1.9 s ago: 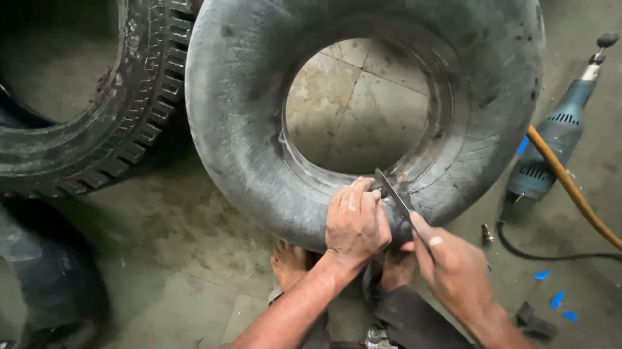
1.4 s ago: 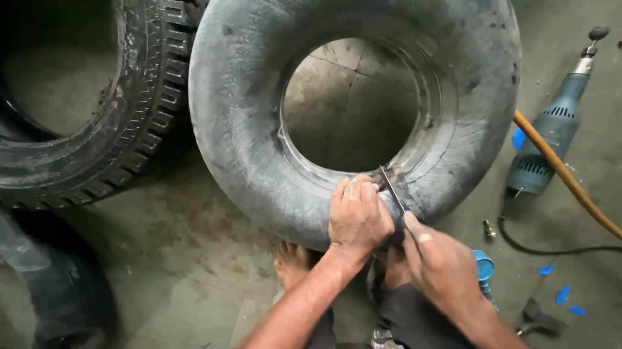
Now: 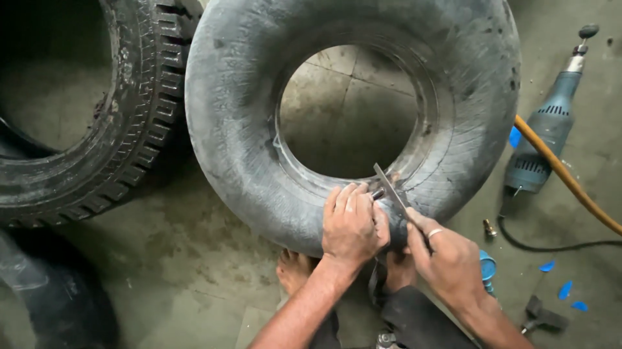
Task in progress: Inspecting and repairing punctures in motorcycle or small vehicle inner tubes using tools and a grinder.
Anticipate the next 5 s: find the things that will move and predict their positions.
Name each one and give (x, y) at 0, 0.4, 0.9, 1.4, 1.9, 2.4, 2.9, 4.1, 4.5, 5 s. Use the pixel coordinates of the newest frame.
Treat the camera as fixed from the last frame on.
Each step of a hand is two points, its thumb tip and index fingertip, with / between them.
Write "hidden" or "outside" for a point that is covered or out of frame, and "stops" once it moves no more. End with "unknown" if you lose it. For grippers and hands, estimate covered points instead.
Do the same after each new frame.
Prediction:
hacksaw blade: (398, 200) (398, 203) (394, 198) (390, 195) (398, 206) (387, 189) (386, 186) (405, 189) (398, 200) (396, 203)
inner tube valve stem: (377, 194) (377, 192) (378, 192) (378, 193) (380, 193) (380, 193) (384, 194) (380, 203) (380, 184) (383, 180)
left hand: (376, 205)/(368, 192) (376, 203)/(369, 192) (377, 204)/(369, 194) (379, 205)/(371, 195) (378, 203)/(371, 192) (379, 205)/(371, 194) (380, 205)/(374, 192) (382, 214)/(373, 209) (380, 184)/(372, 181) (381, 179)/(371, 178)
right hand: (411, 229)/(412, 210) (409, 236)/(410, 216) (404, 229)/(404, 212) (400, 221)/(402, 207) (407, 234)/(410, 215) (396, 220)/(397, 205) (397, 215)/(399, 203) (415, 225)/(417, 206) (404, 228)/(410, 204) (394, 236)/(402, 211)

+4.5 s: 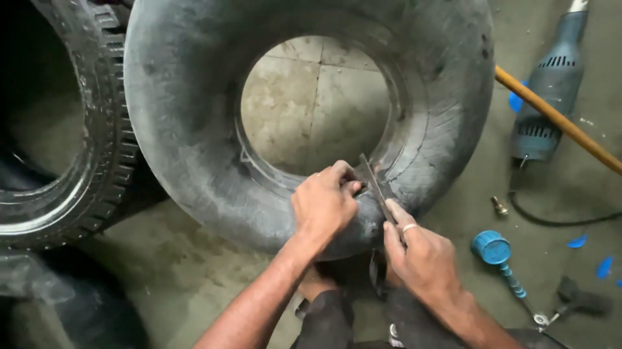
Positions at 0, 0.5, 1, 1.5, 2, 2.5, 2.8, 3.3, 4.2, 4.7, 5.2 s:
grey rubber inner tube: (311, 95) (312, 97) (312, 101) (307, 110) (309, 106) (301, 107) (301, 106) (301, 103) (292, 99) (288, 103) (290, 107)
hacksaw blade: (379, 196) (379, 199) (376, 181) (373, 195) (374, 181) (372, 195) (373, 190) (374, 171) (384, 189) (369, 159) (382, 189)
inner tube valve stem: (359, 180) (364, 174) stops
left hand: (358, 181)/(350, 178) (361, 174)/(353, 174) (356, 167)/(351, 171) (352, 164)/(347, 169) (352, 163)/(347, 169) (352, 162)/(348, 169) (352, 162)/(346, 168) (354, 166)/(351, 169) stops
right hand: (388, 226)/(391, 199) (379, 234)/(385, 207) (374, 216)/(382, 190) (371, 228)/(378, 201) (372, 218)/(380, 193) (370, 232)/(377, 205) (374, 223)/(380, 199) (374, 200)/(378, 179) (390, 218)/(390, 193) (379, 196)/(381, 176) (389, 221)/(390, 198)

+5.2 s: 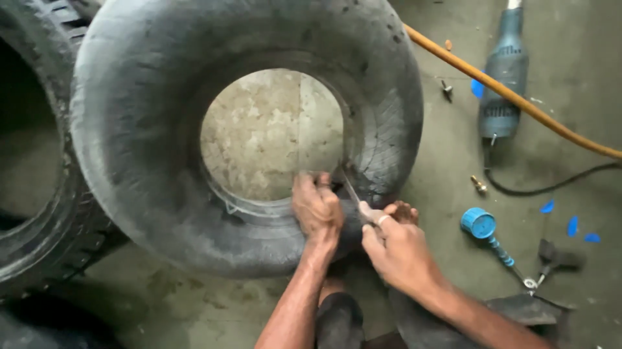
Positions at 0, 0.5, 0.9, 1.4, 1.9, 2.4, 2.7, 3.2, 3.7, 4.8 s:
grey rubber inner tube: (250, 126) (253, 137) (246, 144) (234, 142) (235, 146) (233, 151) (222, 154) (225, 154) (238, 156) (219, 159)
hacksaw blade: (353, 194) (352, 199) (342, 211) (329, 206) (309, 178) (311, 205) (306, 200) (289, 189) (311, 200) (439, 180)
inner tube valve stem: (334, 181) (335, 187) (333, 192) (321, 189) (321, 192) (316, 187) (311, 187) (305, 188) (294, 189) (387, 234)
left hand: (323, 178)/(320, 176) (325, 181)/(320, 182) (333, 196)/(326, 195) (312, 182)/(319, 196) (309, 182)/(319, 194) (300, 178)/(314, 193) (297, 179)/(311, 195) (291, 182)/(306, 197) (276, 187)/(280, 186) (380, 239)/(382, 234)
right hand: (365, 225)/(362, 202) (361, 227)/(359, 205) (365, 231)/(362, 209) (352, 234)/(351, 211) (338, 212)/(337, 192) (341, 222)/(339, 200) (342, 223)/(339, 201) (331, 215)/(329, 195) (356, 219)/(351, 202) (397, 243)/(392, 223)

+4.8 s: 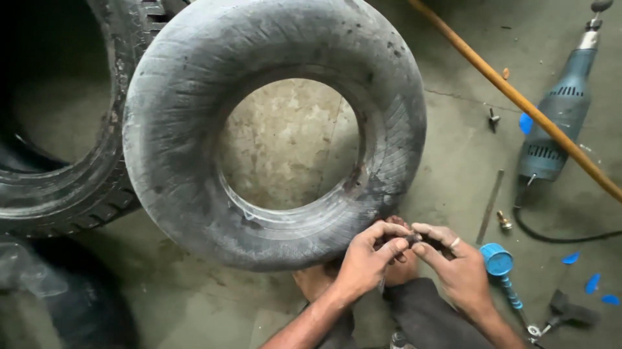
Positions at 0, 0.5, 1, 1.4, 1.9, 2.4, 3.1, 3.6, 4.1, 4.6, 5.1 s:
grey rubber inner tube: (276, 134) (276, 134) (276, 134) (276, 134) (276, 134) (276, 134) (257, 128) (356, 119) (363, 207) (362, 226) (353, 174)
inner tube valve stem: (411, 238) (409, 240) (412, 242) (416, 240) (418, 241) (446, 189) (471, 110) hidden hidden hidden hidden
left hand: (403, 242)/(405, 238) (402, 241)/(406, 236) (403, 241)/(410, 235) (406, 244)/(415, 242) (406, 237)/(419, 253) (403, 250)/(405, 251) (166, 213)/(152, 207) (218, 219)/(106, 158) (242, 238)/(184, 198) (259, 247)/(214, 227) (208, 202)/(162, 187)
right hand: (418, 249)/(417, 229) (409, 250)/(410, 233) (410, 251)/(416, 234) (411, 251)/(418, 229) (427, 235)/(410, 232) (458, 187)/(450, 193) (369, 102)/(418, 53) (507, 174)/(512, 162) (482, 237)/(519, 222) (471, 236)/(483, 222) (484, 201)/(502, 185)

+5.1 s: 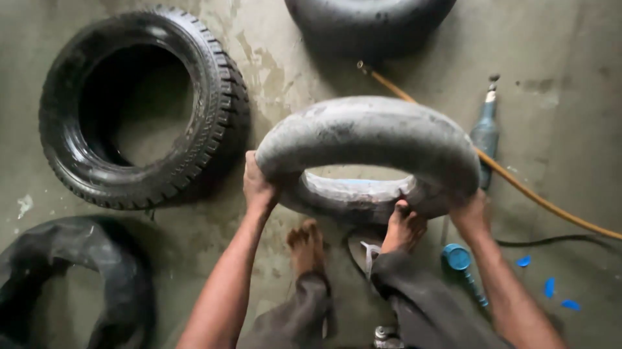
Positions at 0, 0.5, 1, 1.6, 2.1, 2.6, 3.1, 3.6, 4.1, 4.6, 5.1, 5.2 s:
grey rubber inner tube: (367, 161) (363, 145) (357, 143) (354, 133) (363, 136) (369, 137) (368, 135) (365, 134) (361, 133) (364, 133) stops
left hand: (286, 166)/(261, 156) (296, 145)/(265, 134) (306, 139)/(268, 125) (307, 148)/(283, 126) (343, 176)/(332, 171) (341, 177)/(331, 168) (340, 181)/(336, 169) (349, 180)/(340, 175) (347, 175)/(349, 168) (354, 173)/(349, 172) (349, 168)/(345, 170) (349, 168)/(345, 168)
right hand: (444, 192)/(455, 185) (428, 171)/(453, 163) (419, 151)/(450, 159) (380, 190)/(376, 169) (391, 181)/(392, 170) (404, 175)/(403, 174) (395, 178)/(397, 173) (389, 186)/(391, 179) (374, 180)/(388, 172) (382, 187)/(393, 180) (389, 169)/(398, 170) (388, 170)/(396, 168)

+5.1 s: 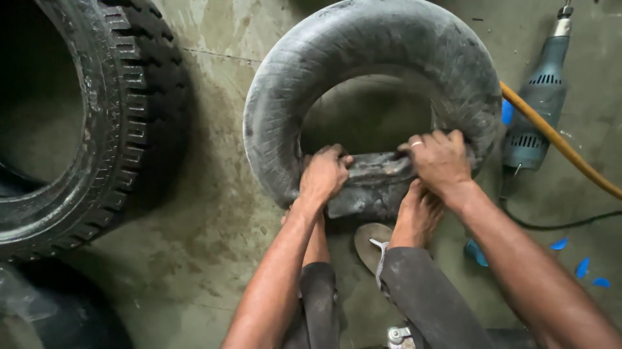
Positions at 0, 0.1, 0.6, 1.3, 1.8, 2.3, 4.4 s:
grey rubber inner tube: (372, 109) (372, 109) (373, 111) (372, 108) (366, 110) (359, 117) (359, 117)
blue-grey electric die grinder: (539, 102) (539, 102) (539, 102) (539, 102) (539, 102) (539, 100) (559, 263)
left hand: (349, 157)/(343, 157) (349, 158)/(343, 155) (345, 155)/(341, 155) (347, 157)/(343, 155) (346, 157)/(341, 154) (346, 185)/(337, 170) (477, 329)/(535, 331)
right hand: (403, 151)/(415, 151) (403, 156)/(414, 151) (407, 154)/(421, 148) (416, 196)/(407, 172) (401, 190)/(398, 167) (506, 132)/(551, 122) (609, 338)/(591, 288)

